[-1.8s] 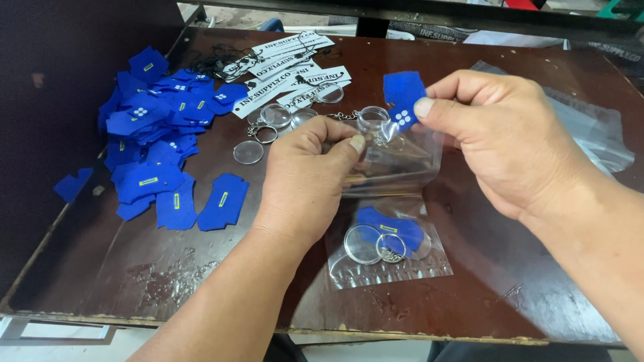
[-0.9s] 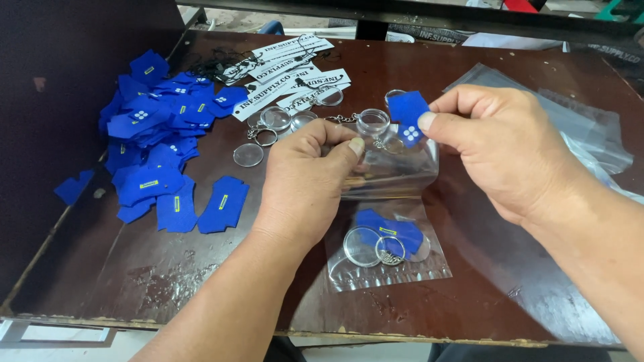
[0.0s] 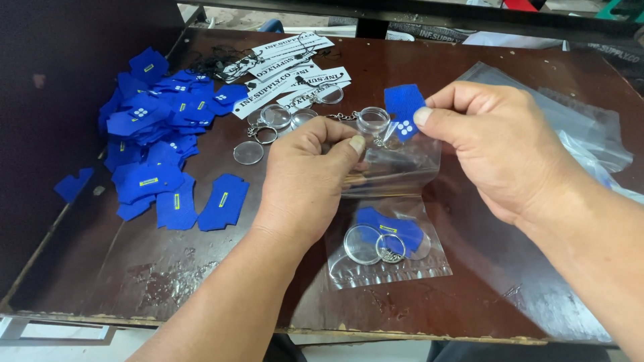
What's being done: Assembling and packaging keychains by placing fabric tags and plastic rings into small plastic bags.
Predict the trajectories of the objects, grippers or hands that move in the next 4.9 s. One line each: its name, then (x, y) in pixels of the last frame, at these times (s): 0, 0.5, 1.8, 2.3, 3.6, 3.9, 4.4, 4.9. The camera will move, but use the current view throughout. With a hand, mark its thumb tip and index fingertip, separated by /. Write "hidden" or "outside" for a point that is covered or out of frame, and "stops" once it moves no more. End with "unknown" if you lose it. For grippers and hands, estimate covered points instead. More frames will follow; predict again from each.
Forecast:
clear plastic bag with keychain parts: (388, 208) (388, 208) (389, 209) (389, 208) (388, 210) (387, 207) (387, 171) (375, 151)
blue fabric tag with four white dots: (404, 111) (402, 96) (395, 112) (397, 112) (385, 156) (384, 164) (397, 136) (401, 142)
left hand: (360, 141)/(365, 146) (361, 143)/(367, 148) (362, 142)/(367, 146) (362, 142)/(367, 146) (360, 139)/(366, 143) (362, 135)/(366, 139) (357, 118)/(364, 122) (357, 85)/(360, 99)
right hand: (415, 116)/(414, 126) (413, 104)/(413, 109) (408, 99)/(388, 83) (436, 74)/(456, 18) (392, 134)/(381, 141) (391, 140)/(376, 135) (412, 112)/(400, 116) (419, 135)/(402, 126)

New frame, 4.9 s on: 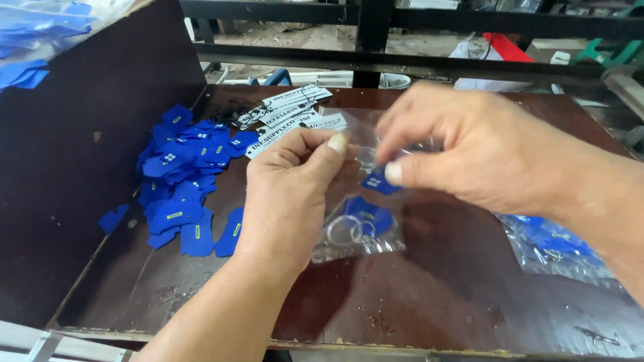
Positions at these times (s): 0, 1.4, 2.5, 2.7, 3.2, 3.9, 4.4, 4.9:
clear plastic bag with keychain parts: (360, 188) (367, 171) (379, 210) (375, 208) (363, 229) (377, 246) (389, 236) (391, 243)
blue fabric tag with four white dots: (380, 180) (379, 188) (382, 225) (380, 224) (376, 227) (391, 249) (401, 240) (402, 245)
left hand: (344, 138)/(347, 148) (347, 182)/(340, 187) (361, 194)/(356, 208) (351, 187)/(356, 199) (346, 197)/(361, 198) (370, 200)/(371, 215) (378, 207)/(374, 215) (374, 212)/(366, 233)
right hand: (393, 175)/(380, 168) (412, 166)/(405, 139) (396, 203)/(387, 205) (392, 209)/(385, 187) (383, 223)/(366, 191) (421, 180)/(386, 184) (376, 164)/(372, 173) (390, 166)/(385, 169)

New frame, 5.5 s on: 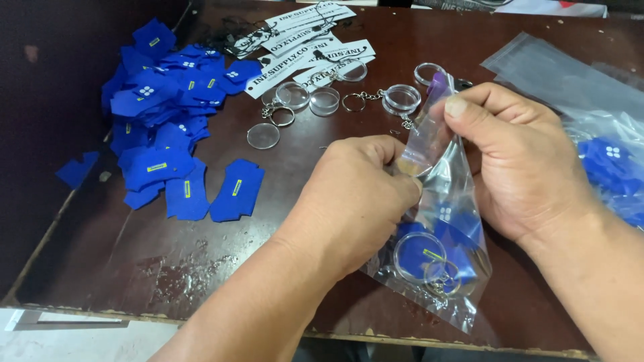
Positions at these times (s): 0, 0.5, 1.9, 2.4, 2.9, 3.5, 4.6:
clear plastic bag with keychain parts: (438, 216) (442, 216) (434, 214) (436, 215) (440, 212) (396, 170) (415, 206)
blue fabric tag with four white dots: (454, 222) (458, 219) (449, 222) (451, 223) (450, 221) (429, 162) (430, 210)
left hand: (405, 190)/(410, 193) (411, 194)/(425, 190) (418, 170)/(423, 187) (402, 182)/(427, 183) (432, 152)/(416, 176) (382, 114)/(378, 143) (356, 116)/(361, 115)
right hand: (444, 108)/(439, 112) (444, 108)/(442, 109) (444, 104)/(457, 106) (454, 102)/(455, 104) (453, 97)/(445, 91) (414, 174)/(408, 114) (431, 180)/(413, 145)

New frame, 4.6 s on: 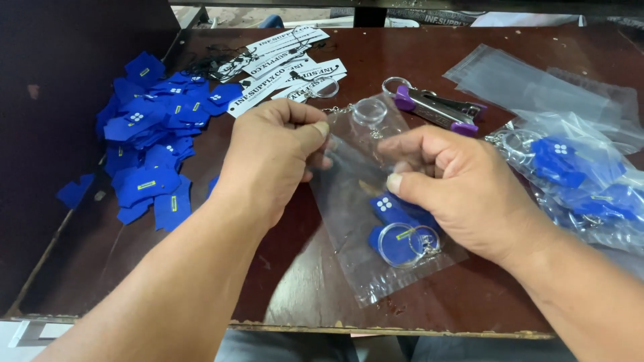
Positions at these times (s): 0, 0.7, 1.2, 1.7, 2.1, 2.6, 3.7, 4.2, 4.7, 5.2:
clear plastic bag with keychain parts: (380, 206) (366, 214) (363, 213) (358, 218) (369, 216) (365, 217) (368, 184) (365, 185) (366, 185) (352, 209)
blue fabric tag with four white dots: (393, 209) (379, 210) (377, 208) (373, 212) (381, 217) (377, 220) (385, 192) (379, 191) (379, 194) (371, 202)
left hand: (323, 128)/(326, 128) (304, 136)/(317, 127) (298, 139)/(319, 121) (319, 132)/(317, 118) (327, 142)/(323, 111) (318, 117)/(315, 112) (348, 156)/(343, 166) (341, 158)/(344, 165) (341, 158)/(345, 163) (327, 161)/(350, 150)
right hand: (391, 182)/(376, 152) (388, 193)/(357, 171) (394, 198)/(361, 183) (391, 198)/(372, 153) (353, 159)/(349, 173) (359, 172)/(361, 185) (378, 142)/(379, 149) (377, 142)/(378, 148) (387, 159)/(376, 153) (405, 133)/(381, 129)

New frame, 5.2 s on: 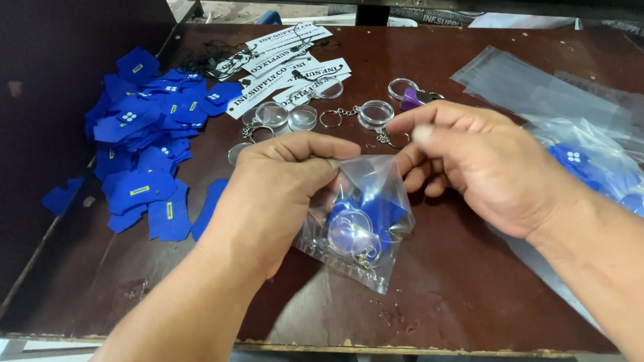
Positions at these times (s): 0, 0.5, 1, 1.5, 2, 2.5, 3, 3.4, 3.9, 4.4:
clear plastic bag with keychain parts: (360, 216) (368, 183) (364, 188) (377, 193) (396, 163) (391, 183) (379, 196) (373, 210) (380, 206) (381, 218)
blue fabric tag with four white dots: (380, 209) (375, 172) (366, 179) (379, 188) (421, 163) (409, 187) (379, 180) (371, 193) (384, 192) (384, 205)
left hand: (335, 166)/(359, 155) (336, 152)/(350, 126) (320, 173)/(342, 135) (346, 163)/(337, 116) (327, 155)/(325, 118) (359, 135)/(365, 143) (342, 134)/(339, 148) (347, 150)/(350, 172) (363, 153)/(360, 172) (369, 166)/(368, 181)
right hand: (416, 137)/(390, 132) (381, 154)/(364, 123) (379, 132)/(378, 171) (390, 139)/(390, 144) (414, 103)/(418, 71) (379, 128)/(393, 111) (389, 147)/(376, 135) (382, 177)/(378, 157) (398, 163)/(392, 163) (377, 172)/(374, 177)

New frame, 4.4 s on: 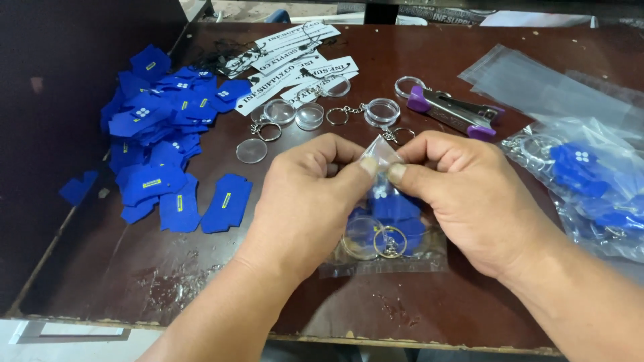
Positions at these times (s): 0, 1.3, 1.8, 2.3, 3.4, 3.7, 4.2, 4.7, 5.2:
clear plastic bag with keychain parts: (384, 214) (421, 120) (390, 166) (400, 202) (394, 230) stops
blue fabric tag with four white dots: (388, 201) (432, 137) (417, 170) (404, 197) (399, 218) (403, 214) (401, 214) (397, 215) (393, 215)
left hand: (374, 162)/(373, 178) (339, 142)/(325, 110) (356, 153)/(321, 103) (386, 160)/(388, 167) (385, 172)/(393, 172) (382, 171)/(393, 161) (377, 170)/(389, 161) (380, 175)/(378, 186) (370, 181)/(374, 185)
right hand: (382, 169)/(379, 174) (449, 108)/(451, 104) (401, 165)/(392, 160) (408, 158)/(395, 154) (405, 171)/(397, 161) (411, 171)/(408, 151) (416, 173)/(403, 156) (426, 163)/(401, 150) (388, 179)/(387, 184)

